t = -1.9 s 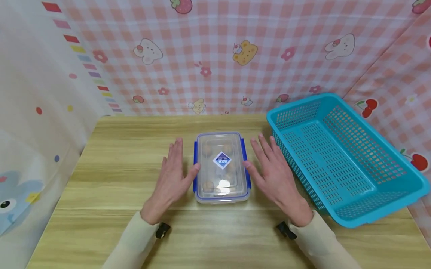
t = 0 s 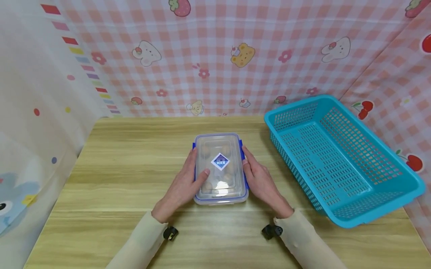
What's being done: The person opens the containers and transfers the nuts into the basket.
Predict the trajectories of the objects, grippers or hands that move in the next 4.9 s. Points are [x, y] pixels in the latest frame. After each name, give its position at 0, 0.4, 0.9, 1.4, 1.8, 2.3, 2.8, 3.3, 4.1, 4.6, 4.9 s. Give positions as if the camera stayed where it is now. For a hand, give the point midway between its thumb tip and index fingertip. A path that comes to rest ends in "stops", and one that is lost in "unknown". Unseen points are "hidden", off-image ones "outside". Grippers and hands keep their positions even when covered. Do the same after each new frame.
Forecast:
right hand: [241, 152] [241, 152] [246, 154] [248, 156] [247, 157] [246, 156] [239, 157] [226, 161] [219, 166] [219, 166] unknown

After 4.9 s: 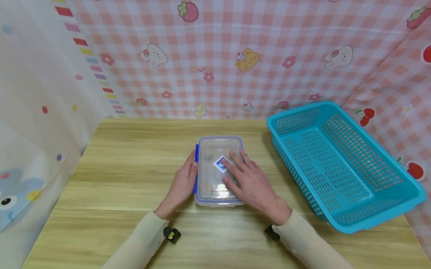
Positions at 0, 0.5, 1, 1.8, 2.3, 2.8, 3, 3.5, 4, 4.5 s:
left hand: [196, 154] [191, 156] [191, 156] [193, 157] [196, 159] [199, 162] stops

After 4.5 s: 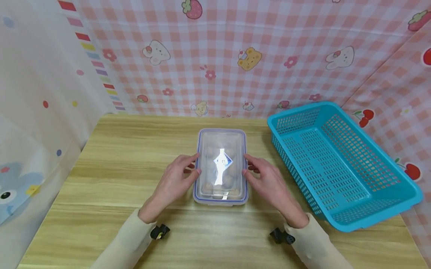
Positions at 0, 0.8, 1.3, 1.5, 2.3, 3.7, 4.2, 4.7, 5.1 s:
clear plastic lid with blue seal: [222, 164] [224, 154] [226, 147] [226, 145] [225, 150] [213, 154] [189, 157] [168, 161] [155, 165]
left hand: [200, 161] [198, 155] [196, 145] [197, 145] [197, 146] [185, 155] [161, 156] [141, 160] [130, 163]
right hand: [242, 161] [246, 155] [250, 148] [250, 147] [252, 150] [238, 152] [214, 156] [192, 162] [179, 165]

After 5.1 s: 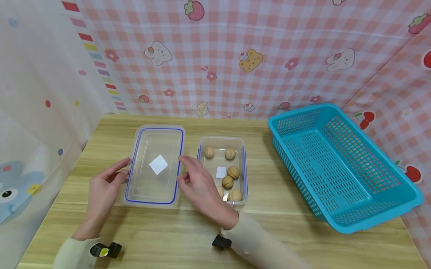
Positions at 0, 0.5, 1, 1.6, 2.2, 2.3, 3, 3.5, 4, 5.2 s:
clear plastic lid with blue seal: [156, 165] [145, 172] [140, 176] [144, 180] stops
left hand: [131, 163] [120, 167] [117, 171] [125, 174] [128, 169] [131, 167] [159, 164] [188, 173] [195, 175] [198, 176]
right hand: [180, 166] [166, 172] [162, 175] [165, 178] [163, 182] [163, 182] [196, 180] [207, 181] [205, 187] [203, 190]

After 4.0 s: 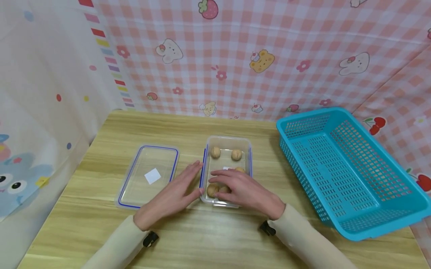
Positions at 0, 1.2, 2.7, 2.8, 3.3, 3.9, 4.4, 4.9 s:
walnut: [213, 190] [214, 191] [254, 175] [260, 175] [299, 162] [322, 141] [313, 139] [306, 142]
right hand: [211, 186] [209, 189] [250, 176] [255, 174] [291, 164] [312, 142] [305, 138] [295, 140]

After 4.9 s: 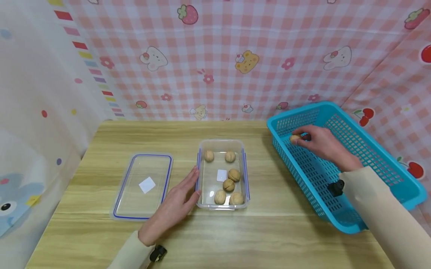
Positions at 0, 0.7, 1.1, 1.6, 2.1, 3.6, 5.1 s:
right hand: [287, 138] [285, 144] [294, 137] [309, 131] [299, 148] [215, 184] [215, 198]

